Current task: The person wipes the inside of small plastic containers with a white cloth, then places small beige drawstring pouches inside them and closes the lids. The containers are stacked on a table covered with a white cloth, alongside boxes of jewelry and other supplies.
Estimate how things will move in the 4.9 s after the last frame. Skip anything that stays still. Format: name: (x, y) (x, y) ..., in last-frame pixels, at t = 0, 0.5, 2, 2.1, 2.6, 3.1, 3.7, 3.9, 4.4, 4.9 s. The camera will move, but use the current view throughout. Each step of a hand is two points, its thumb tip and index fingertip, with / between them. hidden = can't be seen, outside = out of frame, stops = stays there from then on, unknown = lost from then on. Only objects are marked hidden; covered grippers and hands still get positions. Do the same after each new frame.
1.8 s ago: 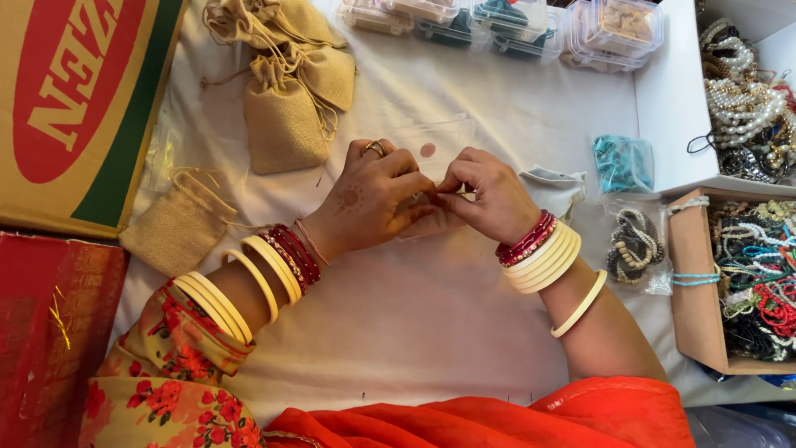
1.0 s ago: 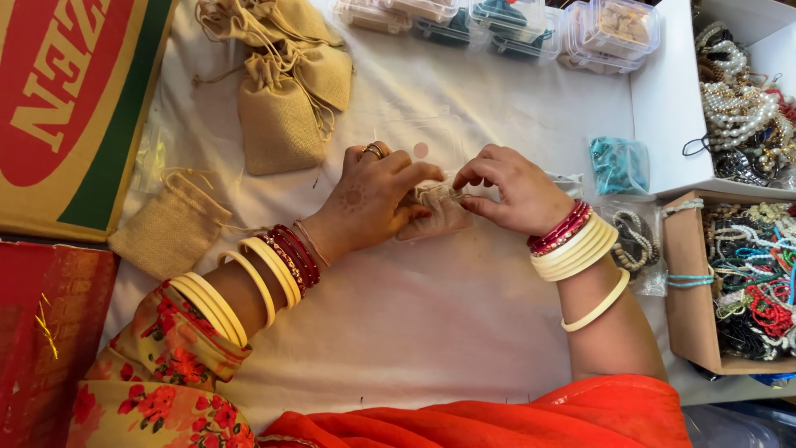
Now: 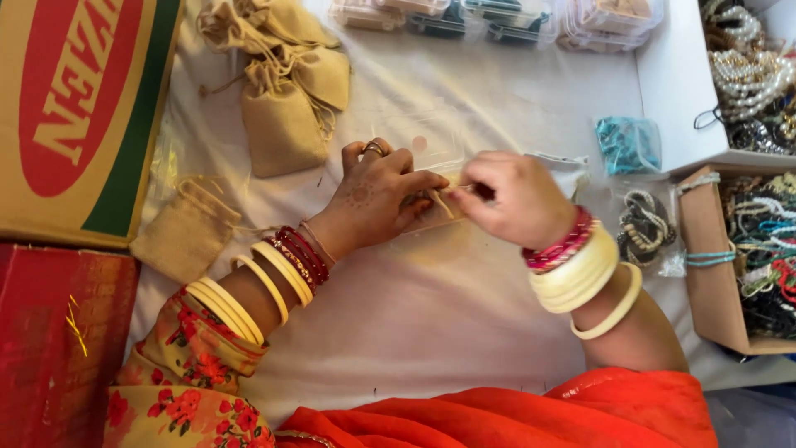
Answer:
clear plastic container with red sticker: (432, 207) (428, 213) (440, 216) (441, 217) (445, 219) (452, 215) (441, 216) (442, 218) (437, 213) (438, 203)
small beige drawstring pouch: (437, 208) (426, 210) (434, 218) (436, 218) (442, 220) (455, 217) (436, 217) (439, 221) (436, 218) hidden
left hand: (428, 206)/(440, 188) (421, 218)/(433, 181) (400, 220)/(394, 183) (397, 210)/(395, 180) (436, 221)/(439, 199) (435, 232)/(440, 211) (429, 217)/(418, 163) (419, 249)/(435, 205) (413, 250)/(412, 219) (416, 236)/(427, 208)
right hand: (455, 196)/(468, 194) (448, 231)/(442, 221) (441, 215)/(446, 206) (441, 214)/(446, 205) (451, 217)/(448, 205) (485, 165)/(477, 154) (466, 213)/(457, 204) (466, 246)/(456, 220) (463, 243)/(452, 204) (461, 233)/(446, 210)

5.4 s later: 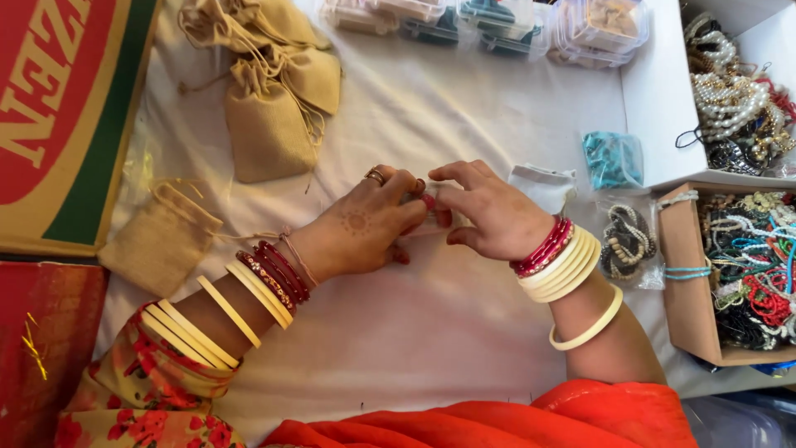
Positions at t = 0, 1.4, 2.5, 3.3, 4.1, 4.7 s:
clear plastic container with red sticker: (434, 208) (431, 185) (429, 192) outside outside outside
small beige drawstring pouch: hidden (431, 189) (428, 195) outside outside outside
left hand: (406, 259)/(416, 226) (416, 208)/(410, 173) (381, 159)/(372, 119) (417, 169)/(401, 145) (420, 176)/(410, 145) (282, 139)/(265, 122)
right hand: (452, 245)/(449, 222) (447, 208)/(449, 171) (455, 224)/(470, 157) (487, 33)/outside (534, 215)/(522, 163) (527, 220)/(507, 192)

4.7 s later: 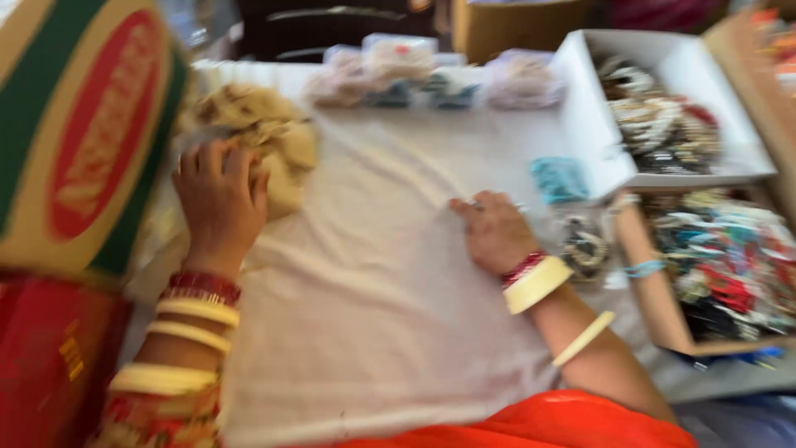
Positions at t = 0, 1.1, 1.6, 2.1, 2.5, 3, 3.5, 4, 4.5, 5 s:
empty clear plastic container: hidden hidden outside (476, 265) (418, 223) (418, 196) (408, 201) (367, 181) (373, 179) (359, 155)
white wiping cloth: (493, 202) (493, 202) (493, 202) (493, 202) (493, 202) (493, 202) (505, 200) (371, 177) (360, 201) hidden
left hand: (267, 173)/(253, 159) (408, 382)/(427, 349) unknown
right hand: (475, 223)/(454, 202) (694, 398)/(768, 394) (783, 401)/outside (502, 266)/(506, 224) (450, 247)/(463, 233) (473, 207)/(485, 189) (508, 203)/(520, 192) (367, 189)/(366, 181) (373, 212)/(361, 206) (342, 180)/(346, 172)

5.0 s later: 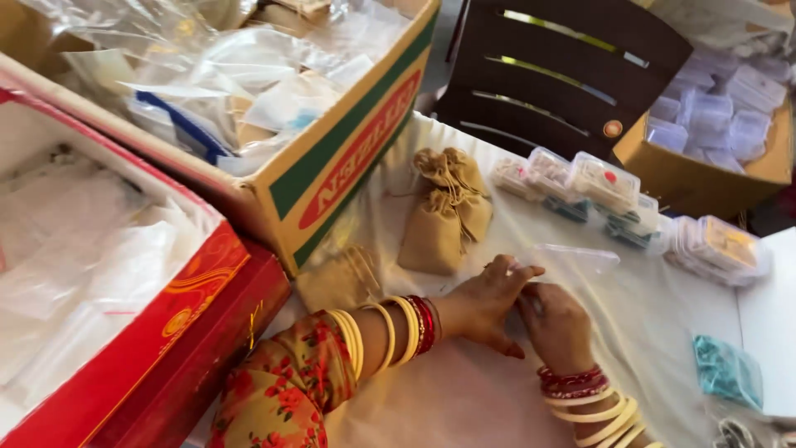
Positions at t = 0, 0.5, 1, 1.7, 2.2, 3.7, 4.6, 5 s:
empty clear plastic container: (553, 289) (543, 321) (568, 323) (561, 318) (566, 339) (555, 351) stops
white wiping cloth: hidden hidden hidden hidden (603, 354) (547, 325) (590, 316) (572, 317)
left hand: (519, 359)/(543, 271) (509, 363)/(534, 280) (522, 372)/(556, 291) (517, 360)/(552, 286) (524, 373)/(554, 293) (523, 354)/(553, 310) (522, 349)/(539, 320) (523, 348)/(548, 309)
right hand: (524, 302)/(531, 297) (554, 345)/(544, 338) (525, 331)/(524, 318) (525, 338)/(518, 327) (591, 371)/(581, 361) (551, 343)/(544, 331) (568, 320)/(573, 321) (578, 326)/(573, 323)

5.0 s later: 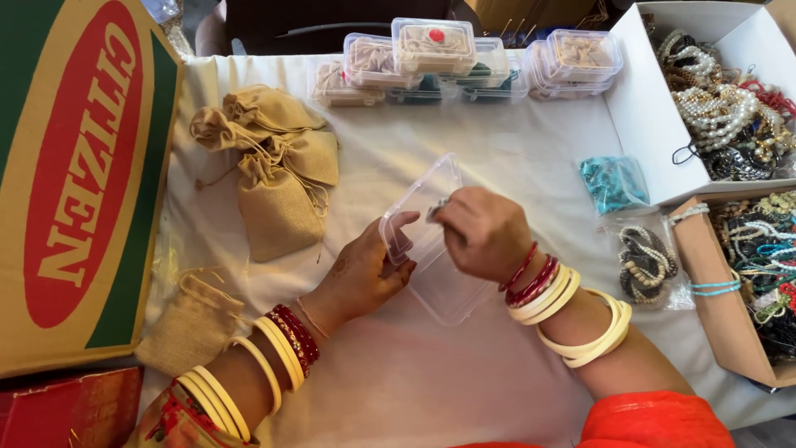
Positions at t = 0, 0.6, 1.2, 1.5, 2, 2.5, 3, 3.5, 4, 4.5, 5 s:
empty clear plastic container: (442, 255) (447, 252) (440, 251) (444, 248) (443, 256) (442, 256) (447, 246) (432, 260) (438, 229) (443, 222) (427, 232)
white wiping cloth: (439, 210) (470, 187) (405, 234) (454, 195) (415, 232) (441, 212) (404, 251) hidden hidden hidden hidden
left hand: (412, 267)/(415, 214) (414, 268)/(421, 218) (412, 265)/(412, 218) (414, 266)/(413, 217) (415, 271)/(418, 238) (417, 275)/(416, 222) (422, 274)/(418, 221) (401, 235)/(398, 221) (436, 310)/(421, 219) (421, 293)/(410, 203) (428, 293)/(410, 200)
right hand: (447, 217)/(439, 219) (465, 188)/(468, 178) (412, 246)/(411, 238) (455, 196)/(452, 187) (416, 248)/(421, 242) (449, 211)/(447, 213) (428, 271)/(414, 267) (468, 245)/(460, 248) (475, 213)/(462, 214) (412, 271)/(402, 271) (452, 221)/(446, 220)

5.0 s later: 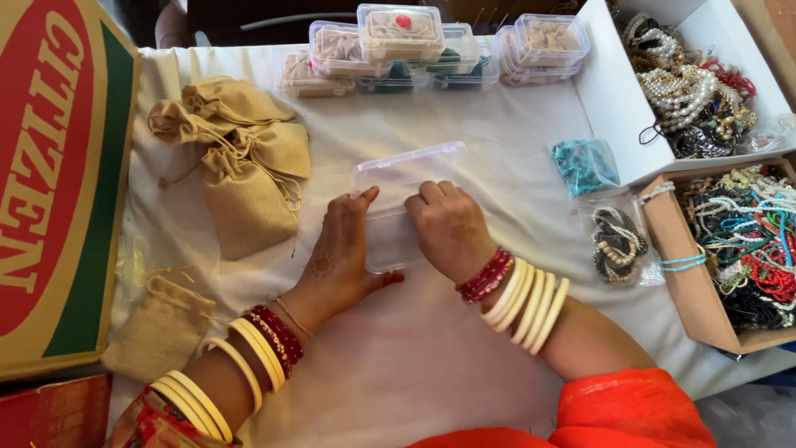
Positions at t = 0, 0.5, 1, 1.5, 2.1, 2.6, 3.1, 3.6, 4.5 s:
empty clear plastic container: (398, 221) (402, 211) (394, 217) (394, 217) (379, 191) (389, 214) (411, 192) (412, 199) (418, 224)
white wiping cloth: hidden hidden (502, 163) (612, 192) (563, 189) (535, 180) (407, 217) (421, 243) (442, 179)
left hand: (402, 284)/(381, 191) (395, 272)/(370, 187) (397, 281)/(365, 195) (384, 277)/(360, 251) (314, 205)/(335, 213) (304, 188)/(320, 201) (354, 231)/(371, 229) (394, 268)/(393, 238) (400, 267)/(390, 259)
right hand: (424, 210)/(418, 210) (397, 258)/(374, 264) (531, 181)/(490, 174) (598, 206)/(598, 191) (569, 201)/(581, 183) (543, 193)/(550, 176) (396, 241)/(386, 225) (414, 261)/(428, 268) (440, 181)/(425, 172)

